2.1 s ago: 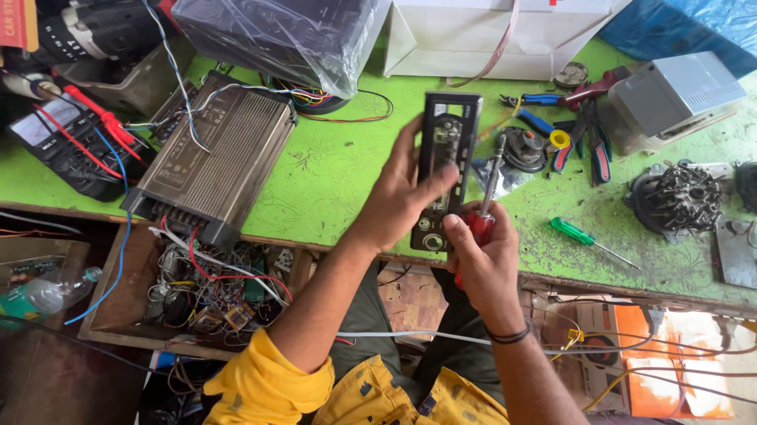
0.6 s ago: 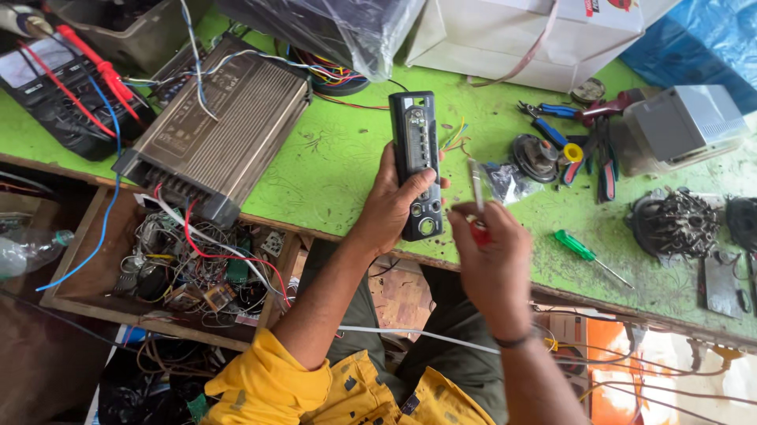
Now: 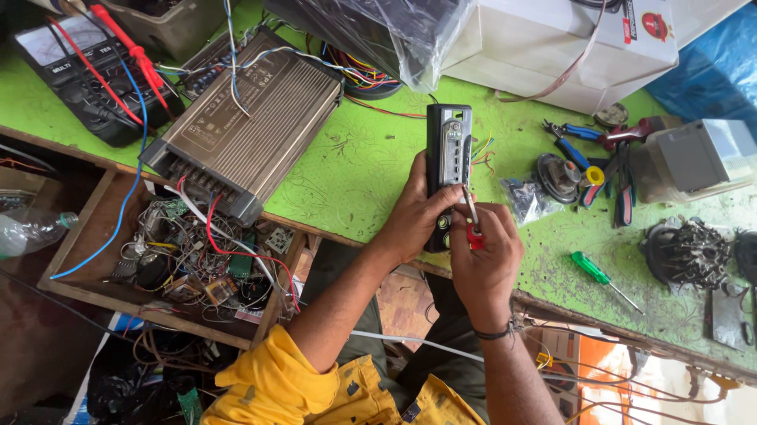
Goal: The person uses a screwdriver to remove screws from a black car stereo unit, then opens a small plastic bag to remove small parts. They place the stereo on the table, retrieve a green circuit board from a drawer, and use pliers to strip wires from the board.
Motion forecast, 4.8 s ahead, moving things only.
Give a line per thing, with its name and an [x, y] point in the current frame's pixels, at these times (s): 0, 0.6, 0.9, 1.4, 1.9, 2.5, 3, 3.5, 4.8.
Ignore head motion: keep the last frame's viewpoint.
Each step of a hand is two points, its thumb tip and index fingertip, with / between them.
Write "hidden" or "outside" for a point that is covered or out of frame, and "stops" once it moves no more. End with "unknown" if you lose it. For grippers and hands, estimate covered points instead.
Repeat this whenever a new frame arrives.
red-handled screwdriver: [474, 229] [471, 224] [475, 223] [480, 215] [478, 211] [475, 221] [476, 216] [486, 236] [539, 280]
right hand: [458, 217]/[460, 208] [450, 215]/[453, 213] [452, 214]/[457, 212] [456, 212]/[456, 210] [455, 206]/[457, 210] [451, 219]/[461, 221] [458, 211]/[465, 225] [460, 225]/[463, 217] [543, 302]/[534, 264]

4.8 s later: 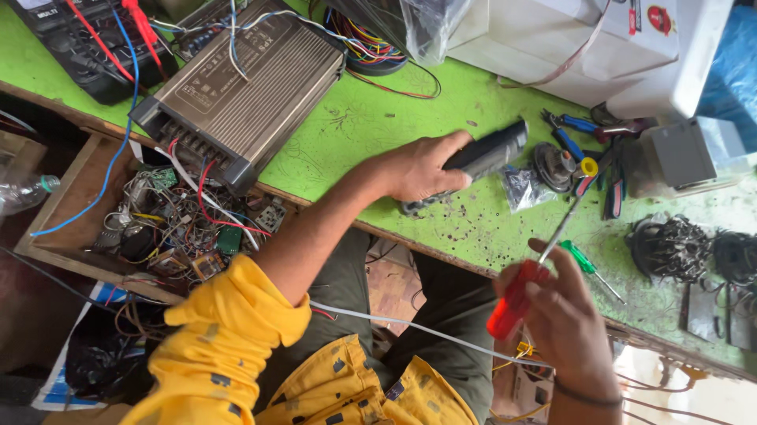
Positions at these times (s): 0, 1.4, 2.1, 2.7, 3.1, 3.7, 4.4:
black car stereo unit: [466, 165] [454, 173] [454, 172] [453, 172] [453, 173] [451, 179] [450, 180]
red-handled screwdriver: [536, 268] [465, 257] [466, 255] [461, 256] [465, 254] [468, 262] [474, 261]
left hand: [465, 181]/[463, 152] [423, 202]/[477, 160] [421, 202]/[476, 160] [419, 203]/[476, 159] [419, 200]/[478, 160] [425, 191]/[469, 169] [426, 188]/[452, 188]
right hand: [537, 290]/[532, 253] [467, 281]/[479, 254] [462, 281]/[480, 252] [454, 285]/[471, 255] [459, 283]/[474, 251] [466, 288]/[483, 260] [469, 288]/[486, 258]

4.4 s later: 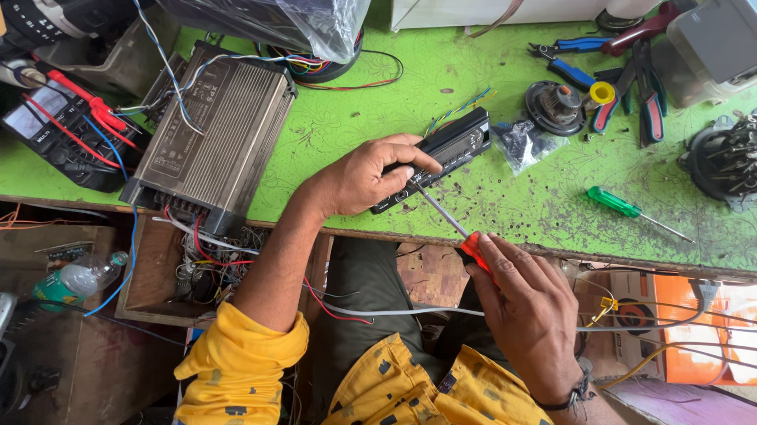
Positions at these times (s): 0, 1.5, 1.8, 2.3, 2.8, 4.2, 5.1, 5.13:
left hand: [407, 176]/[436, 168] [409, 190]/[433, 128] [406, 189]/[429, 128] [402, 187]/[423, 125] [404, 183]/[422, 124] [409, 186]/[429, 123] stops
right hand: [473, 271]/[481, 235] [485, 250]/[471, 264] [483, 273]/[499, 247] [473, 272]/[487, 250] [475, 274]/[488, 236] [473, 259]/[492, 251] [471, 249]/[488, 239] [474, 241]/[481, 241]

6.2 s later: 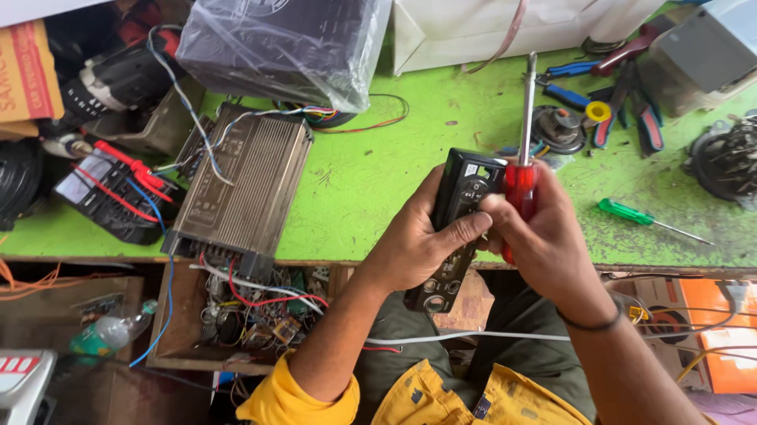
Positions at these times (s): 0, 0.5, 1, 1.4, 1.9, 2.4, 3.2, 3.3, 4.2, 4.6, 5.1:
black car stereo unit: [455, 230] [436, 395] [456, 142] [463, 97] [445, 100] [446, 97] [465, 97] [466, 99] [472, 99] stops
red-handled screwdriver: [523, 169] [614, 358] [592, 187] [551, 177] [531, 180] [526, 175] [550, 171] [553, 173] [560, 174] [556, 171] [543, 181]
left hand: [487, 216]/[478, 171] [451, 369]/[419, 319] [475, 111]/[455, 56] [497, 107]/[493, 59] [479, 106]/[471, 59] [481, 105]/[472, 58] [497, 101]/[492, 60] [498, 101]/[493, 61] [503, 104]/[502, 66] [503, 105]/[501, 66] [505, 112]/[506, 69]
right hand: [496, 206]/[504, 180] [642, 365]/[617, 344] [645, 246]/[670, 212] [583, 236]/[609, 205] [551, 237]/[579, 212] [545, 232]/[572, 206] [577, 200]/[562, 188] [574, 209]/[581, 189] [583, 180]/[567, 190] [556, 194]/[572, 180] [546, 191]/[543, 201]

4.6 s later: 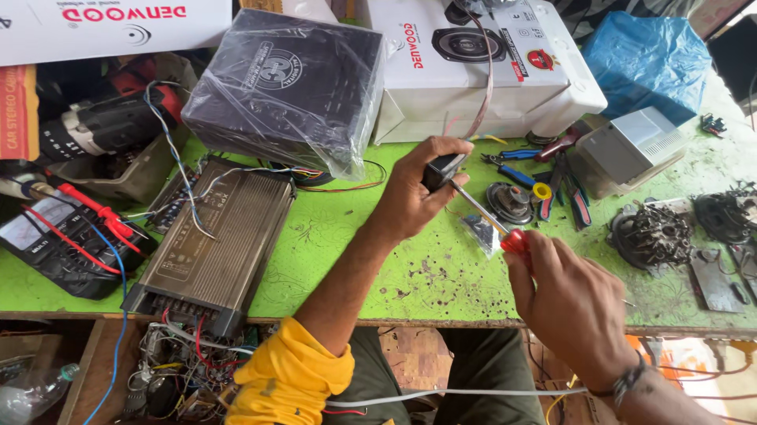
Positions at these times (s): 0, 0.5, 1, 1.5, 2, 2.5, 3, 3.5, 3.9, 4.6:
black car stereo unit: [441, 175] [445, 177] [429, 191] [422, 146] [432, 151] [437, 153] [449, 159] [447, 176] stops
red-handled screwdriver: [511, 240] [501, 247] [481, 239] [509, 247] [497, 260] [492, 260] [505, 246] [510, 241] [512, 240] [477, 201]
left hand: [468, 181]/[467, 151] [469, 187]/[471, 154] [420, 148]/[416, 107] [443, 166]/[441, 134] [454, 172]/[454, 145] [455, 177]/[456, 145] [464, 188]/[464, 148] [469, 181]/[466, 169] [461, 181]/[468, 166] [457, 167]/[467, 168]
right hand: [512, 259]/[524, 248] [505, 256]/[500, 264] [456, 246]/[475, 240] [498, 249]/[501, 245] [509, 304]/[522, 264] [506, 299]/[511, 263] [526, 281]/[510, 242] [522, 272]/[526, 238] [524, 267]/[544, 250] [452, 213]/[474, 211]

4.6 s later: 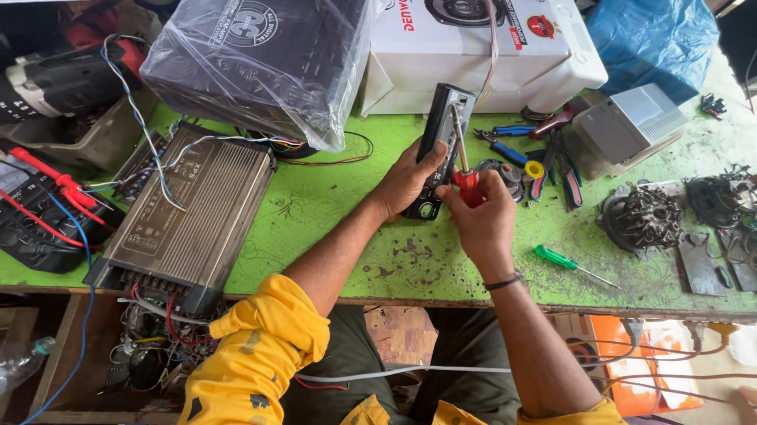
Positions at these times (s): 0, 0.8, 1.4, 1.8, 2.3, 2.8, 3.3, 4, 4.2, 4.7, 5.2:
black car stereo unit: [439, 151] [439, 152] [449, 155] [448, 156] [448, 156] [453, 157] [448, 156] [450, 156] [450, 156] [453, 158] [459, 167]
red-handled screwdriver: [467, 177] [483, 178] [496, 253] [492, 245] [499, 224] [499, 228] [500, 219] [504, 222] [505, 223] [504, 230] [491, 199]
left hand: [447, 140]/[458, 143] [457, 174]/[457, 150] [465, 179]/[460, 160] [463, 178]/[458, 160] [463, 177]/[459, 159] [466, 180]/[464, 154] [465, 178]/[461, 155] [464, 178]/[459, 154] [469, 175]/[465, 150] [446, 150]/[465, 155] [438, 146]/[476, 179]
right hand: [441, 190]/[464, 188] [460, 196]/[485, 182] [512, 296]/[523, 261] [506, 286]/[515, 252] [550, 263]/[507, 226] [544, 252]/[516, 211] [527, 240]/[529, 206] [505, 229]/[537, 247] [499, 211]/[534, 234] [498, 222]/[530, 259] [458, 214]/[510, 145]

